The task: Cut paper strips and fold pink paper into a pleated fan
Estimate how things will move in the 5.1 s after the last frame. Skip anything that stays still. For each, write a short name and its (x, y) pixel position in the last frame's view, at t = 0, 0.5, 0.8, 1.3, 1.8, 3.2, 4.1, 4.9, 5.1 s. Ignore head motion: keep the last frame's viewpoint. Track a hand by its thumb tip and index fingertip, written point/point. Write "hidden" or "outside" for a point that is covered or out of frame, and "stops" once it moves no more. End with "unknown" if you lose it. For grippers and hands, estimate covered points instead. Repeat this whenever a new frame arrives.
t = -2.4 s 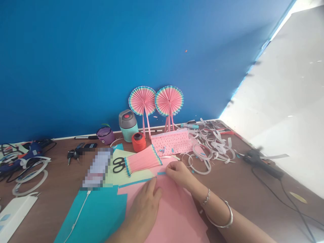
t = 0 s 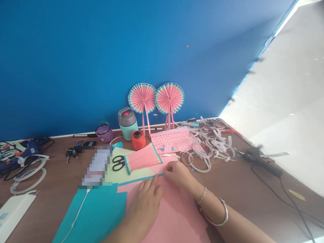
left hand: (152, 194)/(160, 192) (152, 195)/(159, 191) (151, 195)/(159, 191) (150, 196)/(159, 191) (151, 194)/(159, 189) (157, 197)/(165, 196) (171, 214)/(177, 204) (149, 174)/(149, 180) (141, 174)/(140, 181)
right hand: (168, 173)/(168, 177) (172, 170)/(176, 173) (171, 168)/(181, 172) (174, 171)/(177, 175) (175, 170)/(177, 174) (177, 155)/(178, 157) (179, 156)/(179, 159) (161, 173)/(158, 176) (156, 174)/(152, 177)

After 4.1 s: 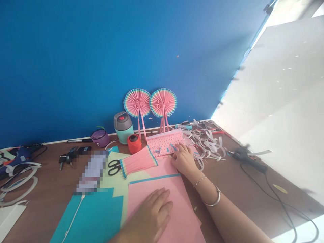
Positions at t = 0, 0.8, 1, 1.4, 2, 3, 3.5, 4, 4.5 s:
pink paper sheet with teal edge: (162, 211) (160, 213) (160, 213) (160, 213) (160, 213) (160, 213) (158, 212) (162, 191) (162, 207)
short pale paper strip: hidden (149, 177) (143, 179) (136, 182) (136, 183) (136, 184) (136, 184) hidden hidden
left hand: (167, 215)/(173, 204) (145, 176)/(145, 182) (137, 176)/(136, 183) (127, 180)/(127, 187) (126, 182)/(127, 189) (127, 182)/(129, 188) (125, 184)/(127, 188) (126, 184)/(122, 186) (137, 182)/(142, 186)
right hand: (174, 158)/(174, 161) (157, 175)/(154, 178) (152, 176)/(148, 179) (148, 180)/(141, 177) (149, 183)/(142, 175) (149, 182)/(142, 174) (146, 181)/(152, 169) (152, 160)/(156, 158) (153, 176)/(150, 175)

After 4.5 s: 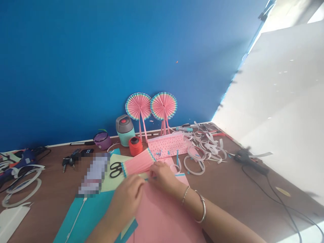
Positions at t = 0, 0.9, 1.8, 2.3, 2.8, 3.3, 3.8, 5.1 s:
pink paper sheet with teal edge: (163, 209) (169, 207) (170, 211) (165, 212) stops
pink keyboard: (167, 146) hidden (160, 142) (160, 142) (163, 148) stops
long pale yellow paper strip: hidden hidden hidden hidden (175, 150) (155, 184) (154, 186) (154, 187)
left hand: (138, 184)/(144, 187) (144, 196)/(151, 202) (157, 207)/(168, 199) (159, 211)/(163, 207) (162, 212)/(163, 210) (158, 211)/(161, 212) (149, 211)/(156, 209) (140, 209)/(148, 212)

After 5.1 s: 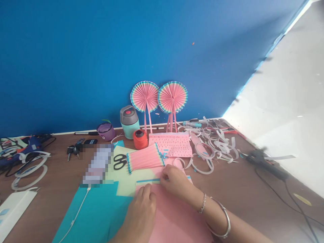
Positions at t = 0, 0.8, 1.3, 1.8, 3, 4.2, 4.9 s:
left hand: (142, 204)/(151, 206) (143, 202)/(151, 207) (145, 202)/(152, 201) (143, 203)/(152, 202) (147, 201)/(155, 192) (148, 202)/(157, 187) (148, 202)/(157, 188)
right hand: (166, 179)/(168, 182) (166, 180)/(167, 183) (166, 181)/(167, 183) (166, 181)/(166, 183) (166, 182)/(167, 183) (183, 179)/(189, 177) (191, 178)/(197, 176)

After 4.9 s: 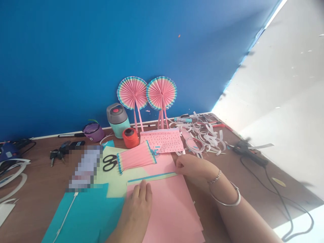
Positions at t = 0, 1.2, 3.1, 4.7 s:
pink paper sheet with teal edge: (160, 209) (160, 209) (156, 189) (165, 199)
long pale yellow paper strip: (154, 179) (154, 178) (144, 168) (142, 210)
left hand: (141, 200)/(150, 186) (139, 199)/(149, 186) (144, 170)/(130, 179) (137, 169)/(137, 172)

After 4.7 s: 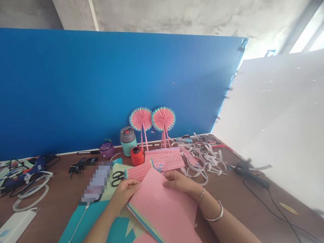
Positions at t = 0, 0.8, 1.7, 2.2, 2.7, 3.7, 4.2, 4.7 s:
pink paper sheet with teal edge: (165, 208) hidden (157, 212) stops
long pale yellow paper strip: (145, 222) hidden (174, 240) stops
left hand: (142, 183)/(142, 187) (130, 185)/(133, 178) (126, 180)/(130, 177) (128, 180)/(132, 173) (129, 180)/(131, 178) (145, 191)/(147, 173) (146, 192)/(152, 177) (140, 183)/(142, 186)

